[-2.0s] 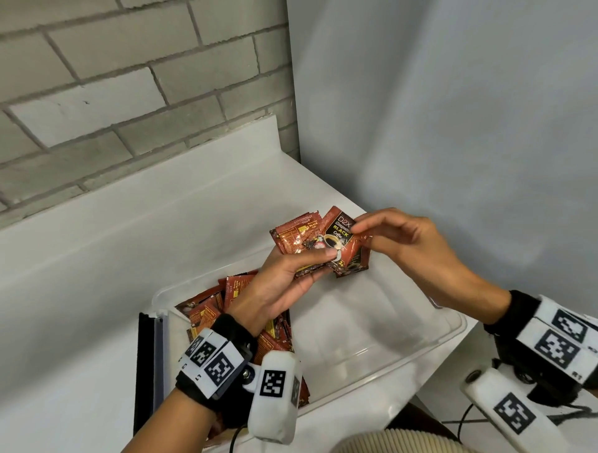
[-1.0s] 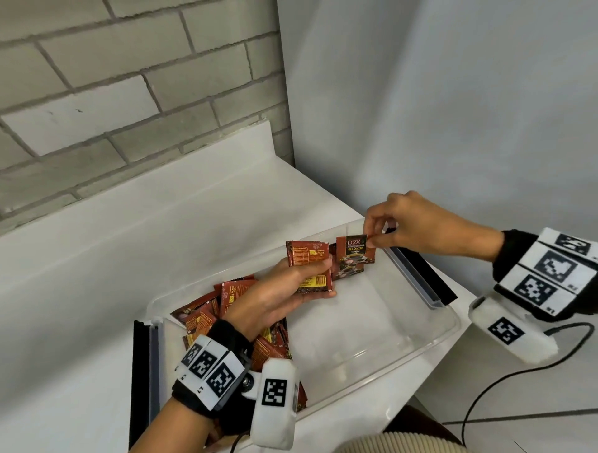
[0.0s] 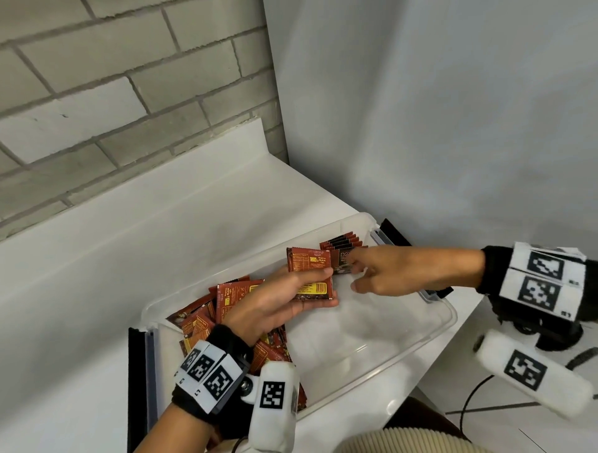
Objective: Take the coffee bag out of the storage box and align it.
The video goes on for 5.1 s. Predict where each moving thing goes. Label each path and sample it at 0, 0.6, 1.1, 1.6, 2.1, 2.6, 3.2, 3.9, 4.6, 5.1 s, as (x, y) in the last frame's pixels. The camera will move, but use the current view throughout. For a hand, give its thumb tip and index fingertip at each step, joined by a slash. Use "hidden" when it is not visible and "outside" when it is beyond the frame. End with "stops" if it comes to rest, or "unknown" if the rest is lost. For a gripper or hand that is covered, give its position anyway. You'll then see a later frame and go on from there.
small bunch of red coffee sachets: (311, 273) (315, 275) (317, 276) (309, 270) (311, 264) (309, 264) (287, 244) (290, 249) (301, 270) (302, 271)
red and black coffee sachet: hidden hidden hidden hidden (319, 264) (334, 273) (330, 251) (344, 227) (347, 260) (356, 298)
left hand: (334, 273)/(335, 270) (338, 275)/(339, 271) (341, 277)/(343, 275) (328, 268)/(330, 264) (332, 255)/(341, 253) (342, 262)/(344, 257) (319, 245)/(324, 232) (313, 240)/(319, 232) (323, 265)/(326, 265) (324, 267)/(328, 268)
right hand: (352, 284)/(351, 272) (350, 290)/(324, 270) (354, 290)/(326, 279) (347, 288)/(333, 275) (336, 277)/(337, 272) (350, 268)/(341, 258) (346, 262)/(352, 264) (367, 232)/(368, 226) (357, 256)/(350, 246) (356, 283)/(348, 282)

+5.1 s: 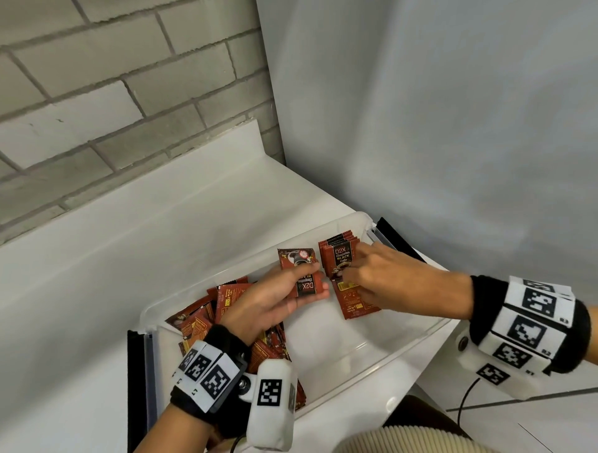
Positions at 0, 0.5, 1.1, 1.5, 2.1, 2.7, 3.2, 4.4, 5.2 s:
small bunch of red coffee sachets: (300, 271) (302, 272) (300, 272) (306, 271) (303, 273) (304, 273) (307, 272) (301, 266) (328, 294)
red and black coffee sachet: (354, 297) (351, 298) (340, 260) (347, 267) (336, 268) (336, 257) (338, 257) hidden (339, 260)
red and black coffee sachet: hidden hidden hidden hidden hidden hidden hidden (316, 252) (340, 223)
left hand: (321, 267)/(325, 268) (323, 267)/(327, 269) (317, 272)/(317, 271) (323, 270)/(332, 270) (320, 275)/(325, 275) (321, 272)/(324, 268) (324, 271)/(327, 265) (327, 258)/(333, 257) (347, 285)/(358, 297)
right hand: (354, 282)/(346, 281) (363, 313)/(341, 284) (360, 254)/(349, 260) (377, 250)/(345, 247) (359, 277)/(363, 278) (348, 282)/(355, 282) (348, 275)/(354, 278) (331, 266)/(334, 254) (354, 219)/(353, 215)

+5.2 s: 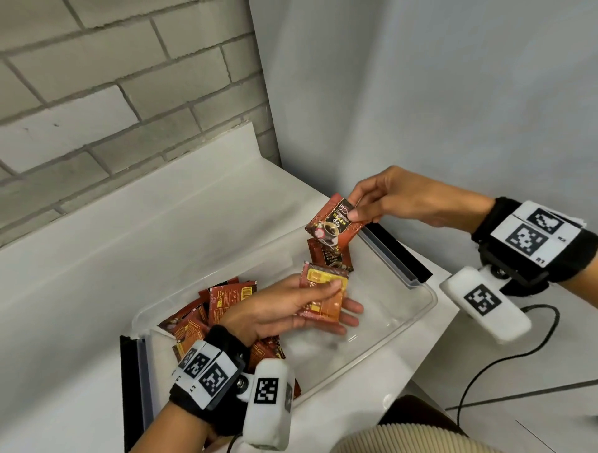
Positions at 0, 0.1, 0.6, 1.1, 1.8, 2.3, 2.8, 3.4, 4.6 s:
small bunch of red coffee sachets: (323, 292) (332, 308) (345, 327) (331, 293) (326, 273) (340, 265) (341, 273) (351, 277) hidden
red and black coffee sachet: (335, 222) (336, 231) (353, 268) (352, 265) hidden hidden hidden hidden hidden
left hand: (341, 284)/(352, 295) (353, 301)/(363, 315) (368, 326)/(378, 343) (344, 287)/(357, 285) (337, 285)/(345, 275) (330, 263)/(344, 270) (331, 273)/(340, 261) (342, 274)/(343, 268) (332, 281)/(348, 249)
right hand: (347, 218)/(346, 214) (344, 222)/(342, 218) (351, 255)/(351, 253) (352, 261)/(352, 251) (336, 270)/(333, 259) (358, 273)/(350, 265) (349, 267)/(345, 254) (352, 301)/(339, 293) (348, 289)/(347, 283)

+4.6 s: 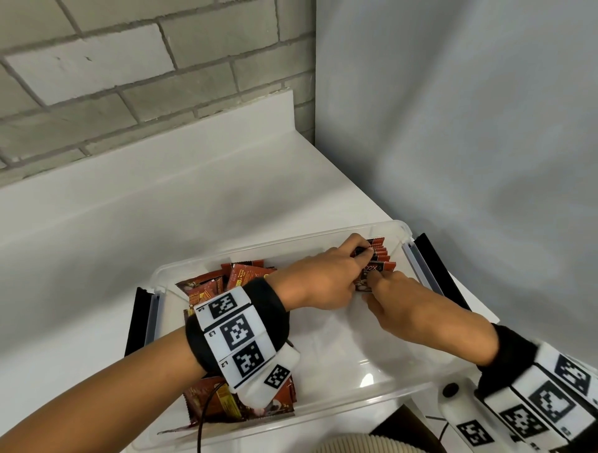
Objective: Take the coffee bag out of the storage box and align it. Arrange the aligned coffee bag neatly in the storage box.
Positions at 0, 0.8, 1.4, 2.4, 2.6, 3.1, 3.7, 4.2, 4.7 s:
neat stack of red coffee sachets: (374, 262) (368, 264) (362, 262) (365, 263) (365, 265) (366, 264) (366, 264) (353, 262) (353, 262)
left hand: (348, 281)/(371, 250) (340, 279)/(344, 262) (356, 292)/(370, 268) (350, 297)/(367, 281) (343, 297)/(369, 285) (347, 297)/(376, 285) (343, 296)/(375, 280) (292, 300)/(306, 288) (203, 386)/(234, 346)
right hand: (363, 293)/(362, 286) (368, 292)/(360, 283) (355, 264)/(357, 247) (358, 306)/(348, 276) (359, 304)/(347, 275) (363, 300)/(347, 282) (364, 299)/(349, 286) (305, 337)/(300, 312) (254, 383)/(258, 350)

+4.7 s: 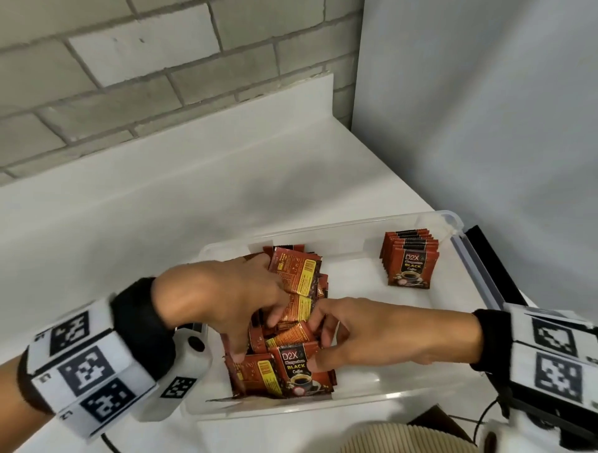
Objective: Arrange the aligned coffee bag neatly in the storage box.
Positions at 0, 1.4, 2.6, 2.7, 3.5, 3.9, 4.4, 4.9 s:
thick bunch of red coffee sachets: (295, 360) (311, 297) (320, 177) (319, 175) (324, 180) (322, 173) (308, 167) (323, 163)
left hand: (249, 361)/(277, 326) (262, 279)/(280, 280) (307, 157)/(332, 162) (312, 160)/(333, 164) (317, 158)/(326, 162) (304, 150)/(313, 150) (289, 145)/(302, 139) (293, 148)/(315, 144)
right hand: (300, 362)/(301, 331) (327, 286)/(301, 283) (309, 182)/(328, 131) (312, 184)/(338, 133) (340, 168)/(342, 132) (338, 169)/(344, 150) (322, 175)/(322, 178) (339, 161)/(330, 158)

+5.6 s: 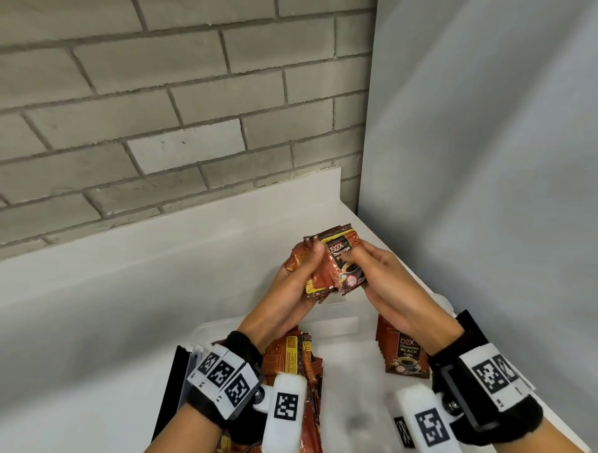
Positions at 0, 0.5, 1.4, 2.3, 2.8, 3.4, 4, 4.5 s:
thick bunch of red coffee sachets: (327, 262) (317, 271) (317, 284) (345, 294) (339, 280) (345, 284) (347, 288) (356, 286)
red and black coffee sachet: hidden hidden hidden (358, 299) (406, 348) (408, 362) stops
left hand: (321, 245)/(338, 239) (324, 274)/(334, 276) (299, 229)/(349, 267) (365, 308)/(368, 288) (345, 272)/(354, 273) (354, 281)/(358, 275) (359, 294)/(364, 277) (368, 281)/(374, 272)
right hand: (340, 252)/(324, 244) (309, 282)/(320, 220) (303, 319)/(298, 256) (370, 284)/(364, 270) (420, 332)/(418, 328) (417, 352)/(411, 346) (419, 342)/(413, 337) (386, 294)/(387, 288)

